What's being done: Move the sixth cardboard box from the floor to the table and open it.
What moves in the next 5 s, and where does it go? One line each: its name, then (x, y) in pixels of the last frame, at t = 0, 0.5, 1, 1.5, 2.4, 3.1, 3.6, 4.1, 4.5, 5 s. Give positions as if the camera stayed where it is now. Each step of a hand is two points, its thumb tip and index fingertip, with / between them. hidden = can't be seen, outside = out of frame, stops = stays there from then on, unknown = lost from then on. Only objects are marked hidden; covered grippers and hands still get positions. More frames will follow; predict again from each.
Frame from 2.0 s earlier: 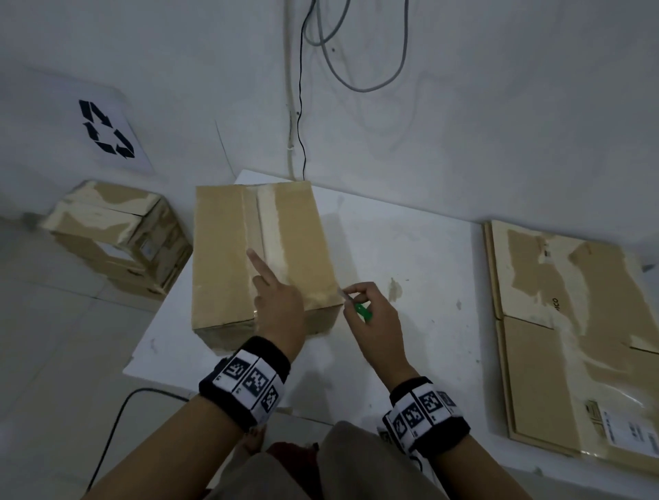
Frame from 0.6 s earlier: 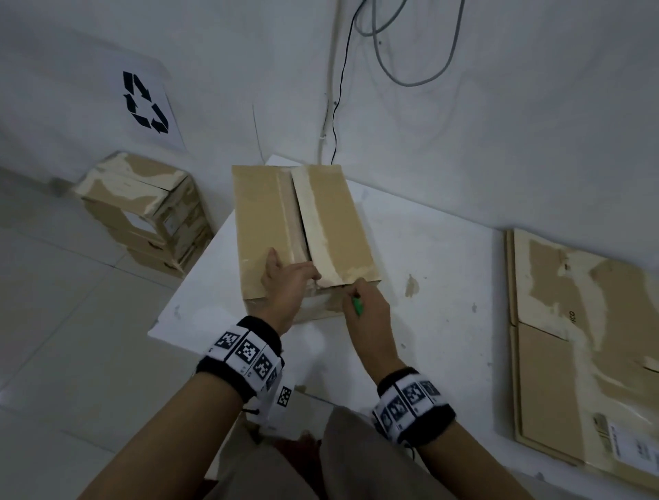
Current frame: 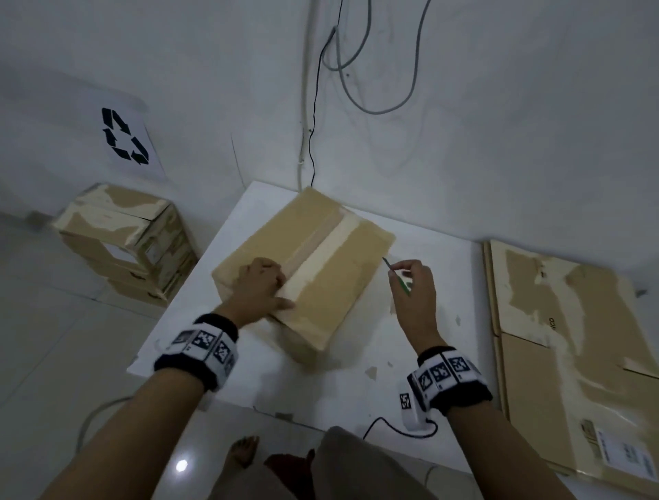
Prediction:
cardboard box with clear tape and PICO logo: (305, 270) (308, 286) (297, 292) (297, 293) (299, 264) (295, 273) (288, 273) (287, 273) (284, 273) (298, 270)
green-handled knife: (398, 277) (407, 292) (394, 289) (401, 286) (417, 302) (407, 255) (393, 240) (390, 240) (382, 248) (407, 310)
left hand: (303, 304)/(282, 284) (339, 298)/(311, 277) (380, 347)/(357, 291) (381, 349)/(362, 292) (380, 277)/(370, 271) (375, 268)/(367, 269) (355, 242)/(357, 244) (352, 245)/(355, 243) (350, 247)/(353, 245) (337, 201)/(337, 206)
right hand: (393, 274)/(393, 270) (406, 293)/(408, 296) (395, 292)/(393, 287) (387, 291)/(383, 293) (418, 302)/(414, 301) (399, 251)/(399, 253) (386, 239)/(385, 242) (383, 245)/(381, 247) (379, 255)/(374, 255) (406, 318)/(406, 320)

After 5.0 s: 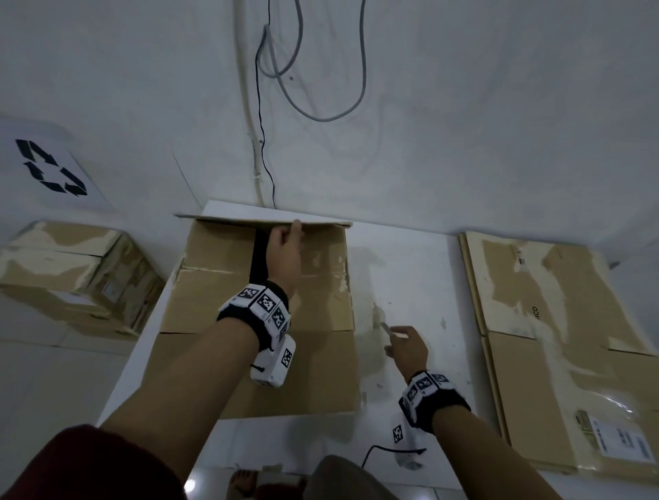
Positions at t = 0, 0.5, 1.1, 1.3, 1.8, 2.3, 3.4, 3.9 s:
cardboard box with clear tape and PICO logo: (264, 309) (270, 297) (268, 308) (261, 291) (259, 296) (258, 306) (241, 281) (264, 291)
green-handled knife: (389, 331) (388, 341) (387, 354) stops
left hand: (297, 225)/(298, 230) (262, 249)/(236, 207) (254, 245)/(234, 208) (199, 206)/(202, 183) (175, 268)/(161, 258) (185, 298)/(186, 259) (136, 241)/(165, 245) (297, 263)/(249, 210)
right hand: (390, 333)/(390, 334) (337, 248)/(343, 226) (282, 255)/(316, 214) (309, 220)/(328, 206) (367, 296)/(372, 288) (293, 372)/(309, 327) (299, 263)/(321, 282) (312, 267)/(321, 294)

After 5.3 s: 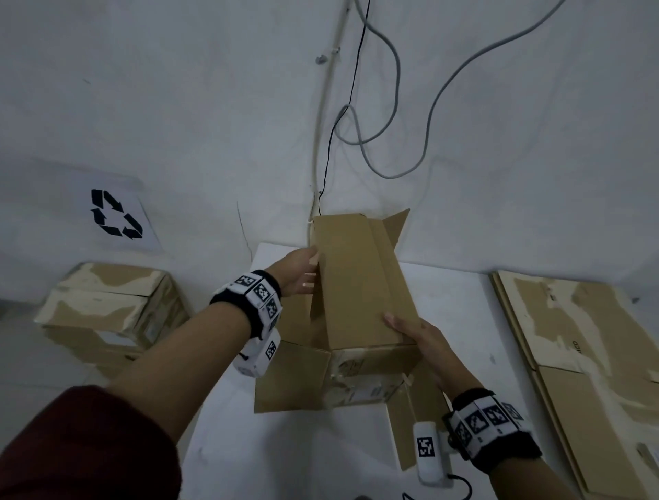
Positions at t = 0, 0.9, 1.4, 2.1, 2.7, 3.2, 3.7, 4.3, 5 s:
cardboard box with clear tape and PICO logo: (350, 320) (335, 291) (330, 285) (320, 347) (321, 350) (322, 348) (323, 339) (324, 346) (324, 353)
left hand: (318, 244)/(323, 259) (364, 317)/(325, 269) (329, 298)/(320, 268) (288, 332)/(286, 339) (297, 410)/(295, 379) (307, 362)/(300, 343) (311, 290)/(305, 275) (302, 285)/(291, 266) (269, 357)/(255, 342)
right hand: (385, 315)/(389, 311) (371, 264)/(378, 267) (356, 309)/(382, 270) (372, 338)/(383, 338) (350, 413)/(351, 384) (341, 363)/(348, 344) (337, 291)/(348, 278) (350, 289)/(366, 274) (388, 372)/(405, 356)

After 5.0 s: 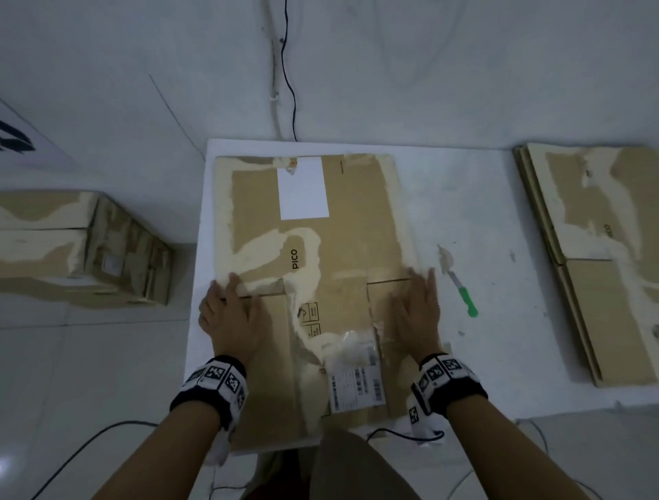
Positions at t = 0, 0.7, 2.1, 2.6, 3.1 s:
cardboard box with clear tape and PICO logo: (321, 289) (363, 330) outside outside outside
left hand: (253, 297)/(233, 279) (272, 302)/(265, 295) (579, 234)/(550, 232) (559, 256)/(531, 250) unknown
right hand: (398, 292)/(416, 270) (458, 297)/(457, 290) outside outside unknown

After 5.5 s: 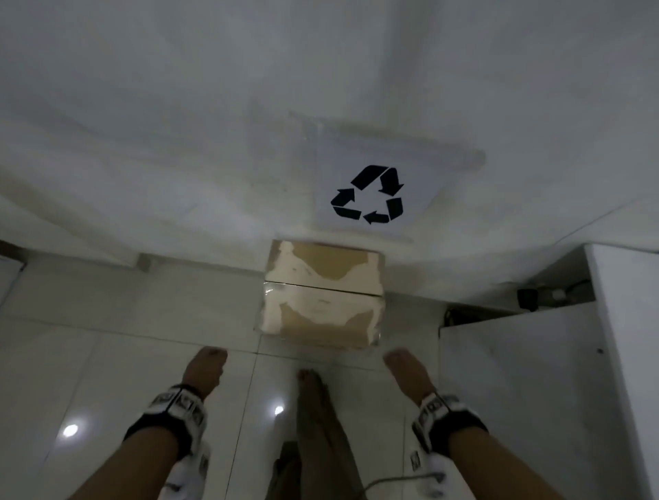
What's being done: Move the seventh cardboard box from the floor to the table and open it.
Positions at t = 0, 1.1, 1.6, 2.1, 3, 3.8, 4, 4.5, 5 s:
cardboard box with torn pale patches: (322, 293) (353, 370) (589, 443) outside outside outside outside outside outside

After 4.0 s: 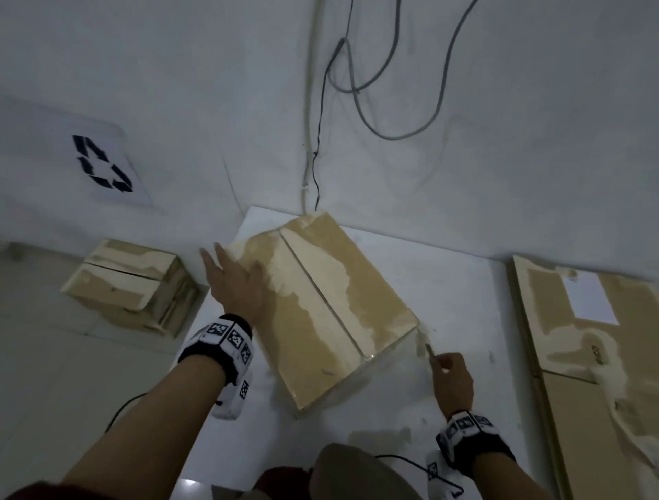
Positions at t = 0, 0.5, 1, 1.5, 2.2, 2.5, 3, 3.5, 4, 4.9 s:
green-handled knife: (432, 355) (338, 236) (291, 235) (280, 239) (333, 309) (364, 355) (386, 382) (392, 385) (398, 395) (378, 381)
cardboard box with torn pale patches: (321, 307) (312, 309) (305, 312) (307, 311) (319, 316) (317, 316) (314, 323) (312, 318) stops
left hand: (255, 260)/(215, 246) (278, 249)/(267, 225) (270, 247)/(267, 226) (272, 246)/(268, 227) (308, 302)/(310, 278) (307, 300)/(311, 282) (359, 353)/(353, 348) (369, 364)/(357, 352) (364, 352)/(353, 348) (365, 353)/(352, 346)
right hand: (433, 359)/(438, 362) (330, 233)/(337, 237) (284, 233)/(285, 238) (290, 240)/(290, 249) (334, 308)/(330, 311) (365, 357)/(362, 360) (379, 377)/(373, 372) (377, 377)/(374, 376) (380, 377)/(380, 380) (380, 383)/(377, 380)

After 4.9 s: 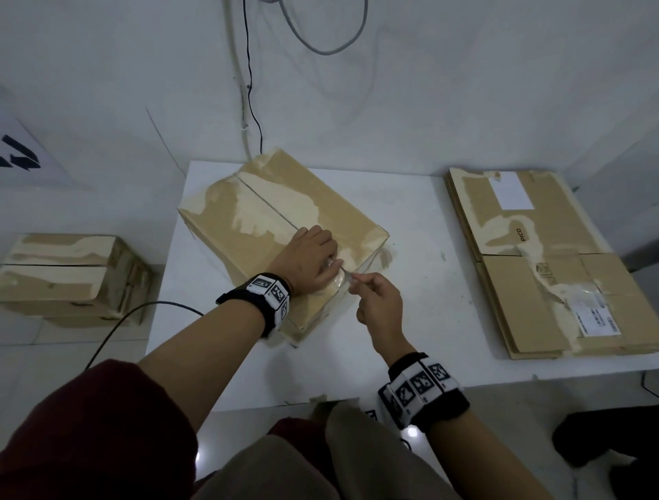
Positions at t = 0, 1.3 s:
green-handled knife: (355, 279) (393, 272)
left hand: (340, 260)/(327, 260) (342, 295)/(326, 273)
right hand: (357, 283)/(354, 281) (391, 267)/(393, 271)

